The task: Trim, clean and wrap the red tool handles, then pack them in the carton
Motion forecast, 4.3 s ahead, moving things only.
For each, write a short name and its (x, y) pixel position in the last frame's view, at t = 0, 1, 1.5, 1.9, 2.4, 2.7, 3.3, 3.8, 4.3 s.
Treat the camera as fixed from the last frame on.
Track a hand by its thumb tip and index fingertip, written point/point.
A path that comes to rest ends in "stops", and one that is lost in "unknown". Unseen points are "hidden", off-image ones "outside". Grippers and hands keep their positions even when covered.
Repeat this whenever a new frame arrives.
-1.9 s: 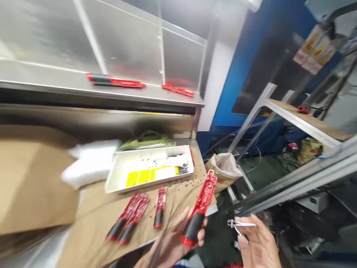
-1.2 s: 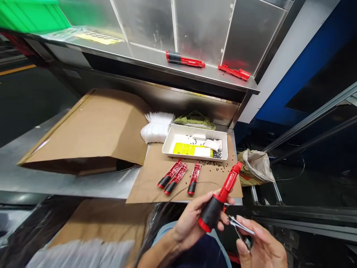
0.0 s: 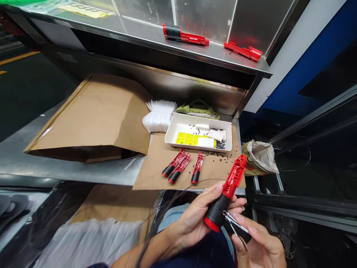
red tool handle with black grip: (226, 194) (223, 183) (224, 182) (224, 181) (225, 180) (223, 179) (224, 178) (224, 180) (225, 181)
silver nail clipper: (235, 225) (232, 211) (230, 209) (230, 208) (230, 208) (237, 210) (229, 204) (231, 206) (230, 207)
left hand: (225, 185)/(229, 189) (222, 174)/(228, 177) (225, 174)/(230, 177) (224, 173)/(230, 177) (225, 172)/(230, 176) (223, 171)/(229, 175) (225, 171)/(231, 175) stops
right hand: (232, 239)/(246, 233) (227, 222)/(238, 215) (227, 219)/(236, 212) unknown

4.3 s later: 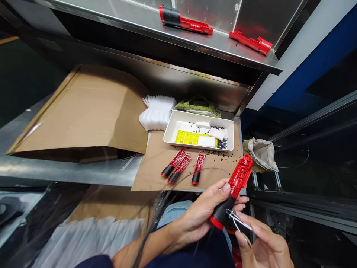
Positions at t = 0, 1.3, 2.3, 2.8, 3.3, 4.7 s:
red tool handle with black grip: (232, 192) (231, 192) (231, 192) (233, 193) (231, 194) (158, 159)
silver nail clipper: (239, 222) (244, 224) (242, 222) (239, 222) hidden (212, 168)
left hand: (234, 184)/(239, 185) (232, 184)/(236, 187) (233, 184)/(237, 189) (234, 184)/(239, 187) (227, 182)/(235, 189) (160, 162)/(156, 157)

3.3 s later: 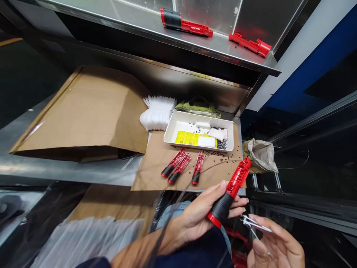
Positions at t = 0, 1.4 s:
red tool handle with black grip: (229, 193) (158, 159)
left hand: (226, 182)/(234, 188) (160, 162)/(156, 156)

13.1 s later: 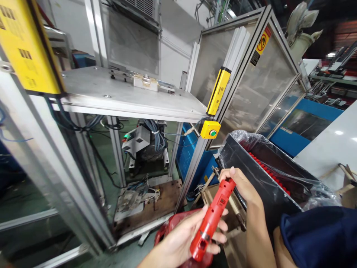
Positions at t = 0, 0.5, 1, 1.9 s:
all-red plastic handle shell: (213, 217) (211, 217) (207, 223) (199, 229)
left hand: (208, 204)/(225, 216) (209, 204)/(224, 214) (205, 210)/(220, 219) (197, 219)/(212, 222)
right hand: (231, 168)/(223, 187) (228, 168)/(221, 186) (223, 171)/(217, 189) (217, 175)/(208, 188)

